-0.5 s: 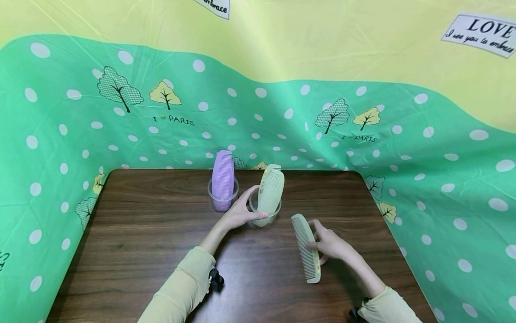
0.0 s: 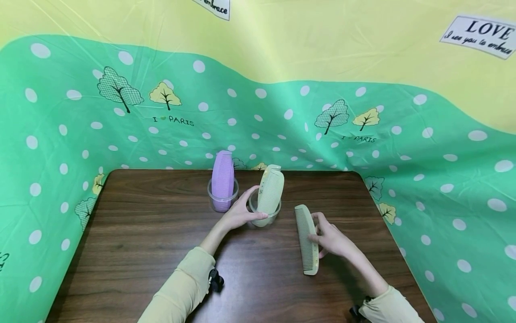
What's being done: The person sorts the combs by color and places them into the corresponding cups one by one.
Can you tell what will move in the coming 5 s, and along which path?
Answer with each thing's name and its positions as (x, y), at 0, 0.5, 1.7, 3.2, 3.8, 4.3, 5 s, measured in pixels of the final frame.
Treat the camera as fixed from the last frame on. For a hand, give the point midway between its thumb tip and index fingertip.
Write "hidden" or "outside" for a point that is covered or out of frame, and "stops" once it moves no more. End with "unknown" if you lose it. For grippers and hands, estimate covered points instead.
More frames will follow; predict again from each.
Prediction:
pale green comb: (307, 239) (307, 222) (307, 193) (286, 180) (278, 181) (274, 187) (272, 189)
right hand: (316, 228) (321, 214) (325, 192) (303, 177) (294, 178) (289, 185) (287, 187)

